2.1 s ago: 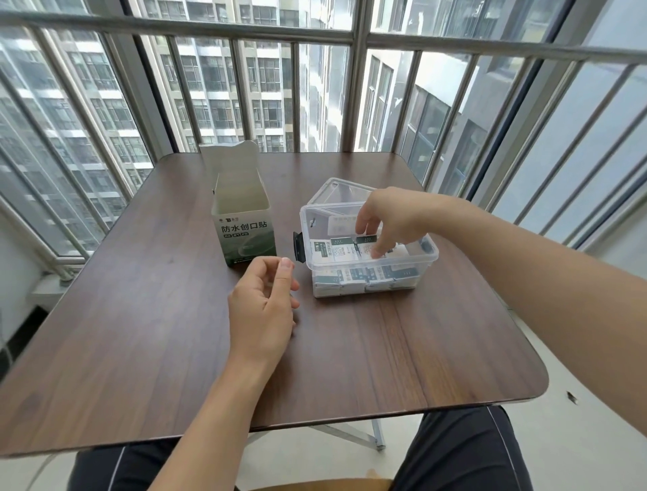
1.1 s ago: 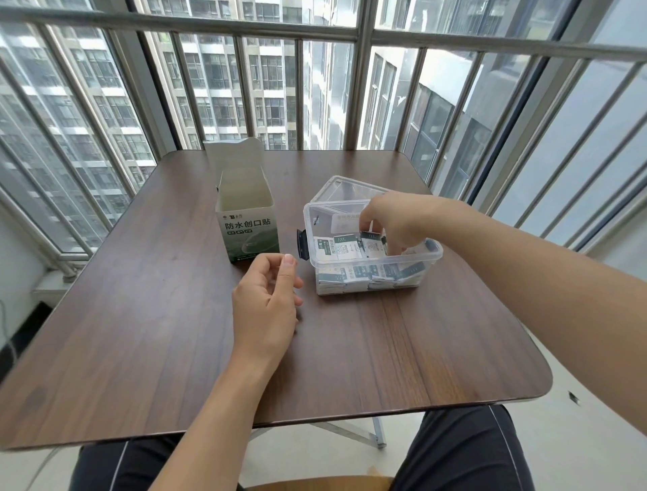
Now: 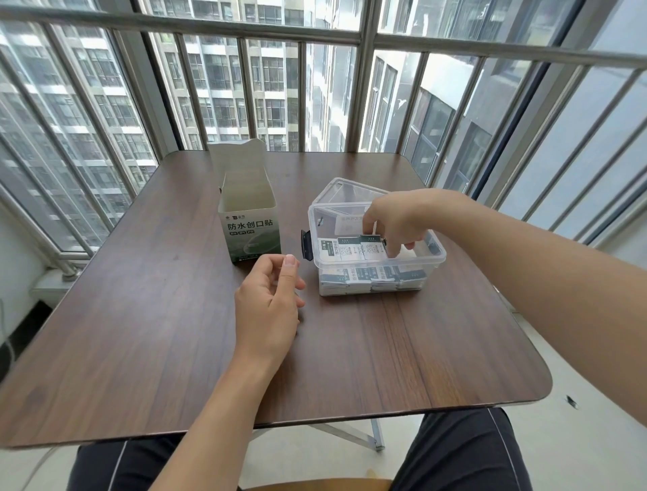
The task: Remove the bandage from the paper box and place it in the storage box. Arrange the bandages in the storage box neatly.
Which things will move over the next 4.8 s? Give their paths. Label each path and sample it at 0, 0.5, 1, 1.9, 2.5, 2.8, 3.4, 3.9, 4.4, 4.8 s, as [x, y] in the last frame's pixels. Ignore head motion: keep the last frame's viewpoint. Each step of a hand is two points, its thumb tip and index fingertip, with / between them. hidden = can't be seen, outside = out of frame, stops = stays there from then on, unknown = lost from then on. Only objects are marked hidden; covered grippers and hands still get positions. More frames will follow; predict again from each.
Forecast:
green and white paper bandage box: [249, 222] [249, 222] [249, 222] [256, 228] [236, 210] [241, 202] [256, 224] [254, 236] [245, 231] [245, 231]
stack of wrapped bandages: hidden hidden hidden hidden hidden hidden hidden [282, 203] [273, 182] [249, 229]
left hand: [287, 256]/[298, 268] [287, 254]/[295, 264] [286, 253]/[293, 261] [254, 265]/[239, 212] [251, 236]/[233, 181] [235, 239]/[235, 178] [259, 264]/[253, 207] [253, 273]/[238, 219] [219, 195]/[185, 176] [296, 188]/[314, 218]
right hand: [393, 253]/[369, 234] [402, 243]/[368, 237] [400, 231]/[384, 232] [274, 193]/[260, 196] [237, 226]/[238, 210] [247, 221]/[252, 205] [290, 207]/[281, 211] [291, 185]/[292, 195] [290, 190]/[280, 188] [308, 247]/[277, 223]

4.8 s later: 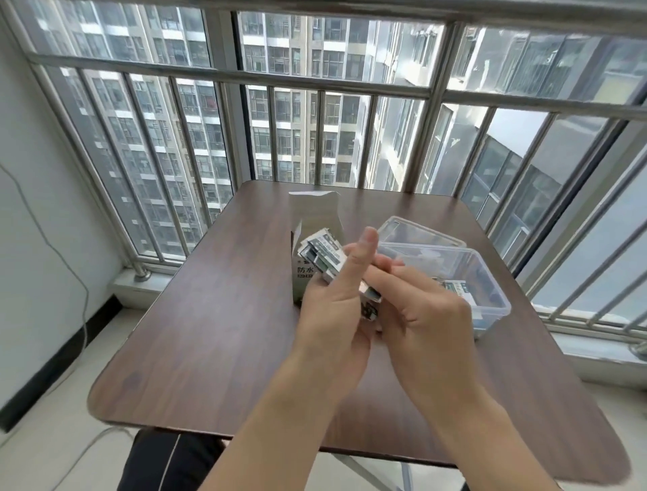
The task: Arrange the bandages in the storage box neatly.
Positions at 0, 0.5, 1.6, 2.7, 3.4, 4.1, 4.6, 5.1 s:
green and white paper bandage box: [308, 258] [308, 258] [308, 258] [308, 258] [308, 258] [308, 258] [308, 258] [300, 243]
stack of wrapped bandages: [334, 263] [410, 274] [447, 252] [477, 268] [468, 288] [465, 293] [465, 293] hidden
left hand: [383, 234]/[396, 262] [423, 315]/[448, 308] [451, 276]/[449, 263] [383, 248]/[386, 249] [394, 279]/[395, 278] [393, 277]/[394, 273] [312, 278]/[284, 210] [295, 261]/[304, 214]
right hand: [380, 284]/[355, 259] [363, 279]/[366, 214] [447, 244]/[432, 237] [472, 248]/[451, 246] [460, 285]/[437, 272] [452, 274]/[436, 268] [334, 231]/[316, 233] [328, 260]/[321, 251]

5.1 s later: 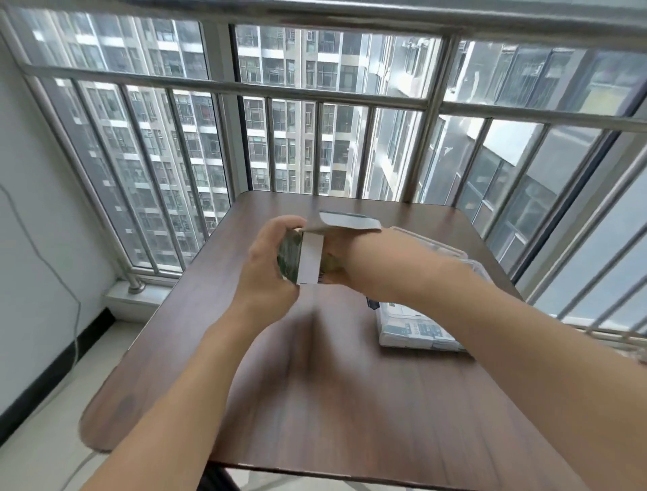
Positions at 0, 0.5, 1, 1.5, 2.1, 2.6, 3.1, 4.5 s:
green and white paper bandage box: [302, 256] [329, 228] [329, 221] [323, 223] [333, 230] [316, 218] [307, 209] [311, 238]
left hand: [296, 274]/[306, 227] [310, 245]/[331, 202] [305, 239]/[326, 194] [294, 247]/[321, 197] [310, 241]/[333, 203] [297, 243]/[315, 193] [295, 231]/[302, 178] [321, 251]/[305, 218]
right hand: [331, 274]/[323, 264] [323, 278]/[308, 256] [332, 267]/[312, 238] [332, 257]/[322, 247] [340, 264]/[326, 272] [329, 263]/[305, 252] [330, 243]/[303, 248] [343, 251]/[330, 254]

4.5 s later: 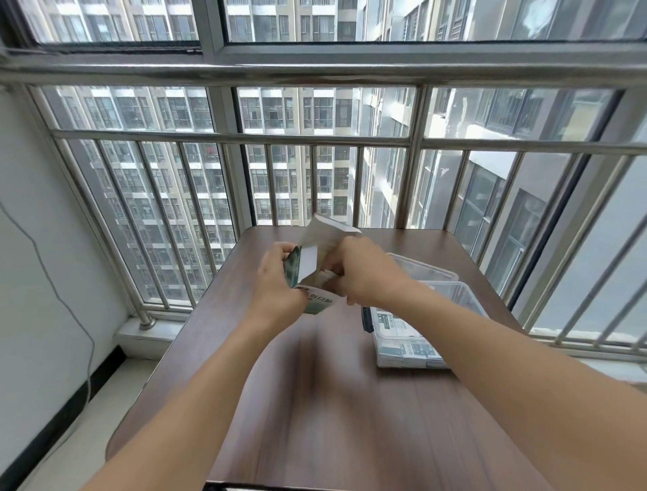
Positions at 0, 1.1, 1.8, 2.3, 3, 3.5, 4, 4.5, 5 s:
green and white paper bandage box: [308, 271] [296, 294] stops
stack of wrapped bandages: [329, 280] [351, 330] [399, 344] [408, 346] [406, 296] [427, 292] [438, 314] [432, 318] [434, 318]
left hand: [319, 282]/[303, 254] [327, 276]/[373, 303] [410, 355]/[420, 352] [423, 371]/[429, 350] [405, 265]/[430, 290] [422, 253]/[432, 277] [406, 314]/[395, 295] [440, 346]/[414, 334] [453, 354]/[427, 335]
right hand: [338, 281]/[327, 285] [355, 368]/[350, 338] [400, 353]/[391, 303] [413, 340]/[380, 329] [408, 285]/[390, 264] [422, 272]/[412, 267] [431, 297]/[422, 301] [422, 307]/[410, 307] [426, 315]/[406, 297]

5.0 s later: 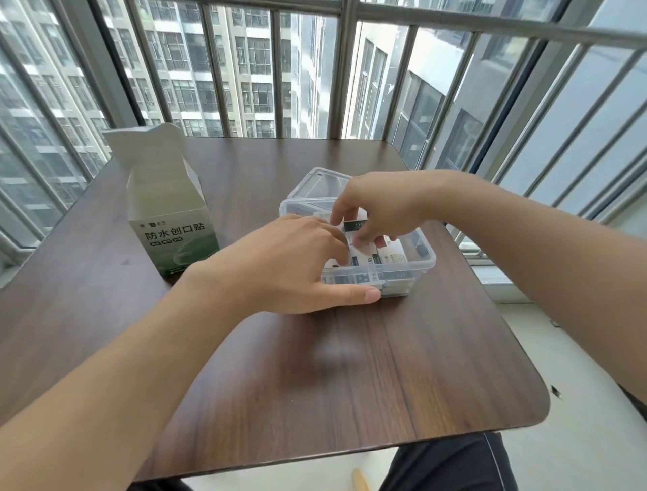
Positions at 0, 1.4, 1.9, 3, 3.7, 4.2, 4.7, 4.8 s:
stack of wrapped bandages: [361, 243] [364, 215] [333, 245] [331, 254] stops
wrapped bandage strip: hidden hidden hidden hidden [404, 222] [306, 234] [304, 249] [305, 250]
left hand: [379, 287]/[352, 264] [360, 285]/[337, 250] [350, 293]/[324, 258] [356, 290]/[322, 268] [356, 284]/[323, 259] [313, 303]/[297, 204] [329, 295]/[310, 225] [334, 291]/[314, 234]
right hand: [354, 239]/[331, 219] [366, 194]/[356, 200] [331, 237]/[325, 233] [392, 246]/[368, 216] [403, 197]/[402, 204] [308, 216]/[305, 219] [310, 252]/[302, 232] [313, 253]/[301, 225]

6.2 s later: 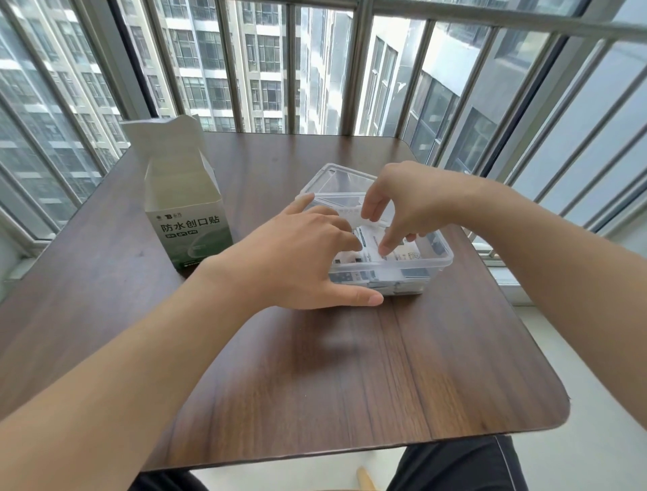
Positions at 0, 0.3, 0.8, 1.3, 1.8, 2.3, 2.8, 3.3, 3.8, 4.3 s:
white wrapped bandage: [375, 243] [375, 243] [375, 243] [375, 243] [375, 243] [374, 238] [392, 231] [363, 240] [354, 240] [373, 240]
left hand: [383, 296]/[362, 249] [388, 300]/[366, 254] [388, 300]/[366, 256] [387, 300]/[368, 255] [387, 301]/[368, 255] [386, 292]/[374, 251] [386, 295]/[369, 237] [376, 287]/[342, 247] [370, 285]/[348, 248] [380, 294]/[366, 254]
right hand: [380, 252]/[367, 219] [386, 255]/[373, 223] [382, 261]/[357, 223] [379, 259]/[352, 229] [381, 264]/[354, 222] [377, 258]/[359, 220] [372, 205]/[376, 198] [358, 222]/[344, 201] [347, 240]/[344, 216] [366, 252]/[359, 212]

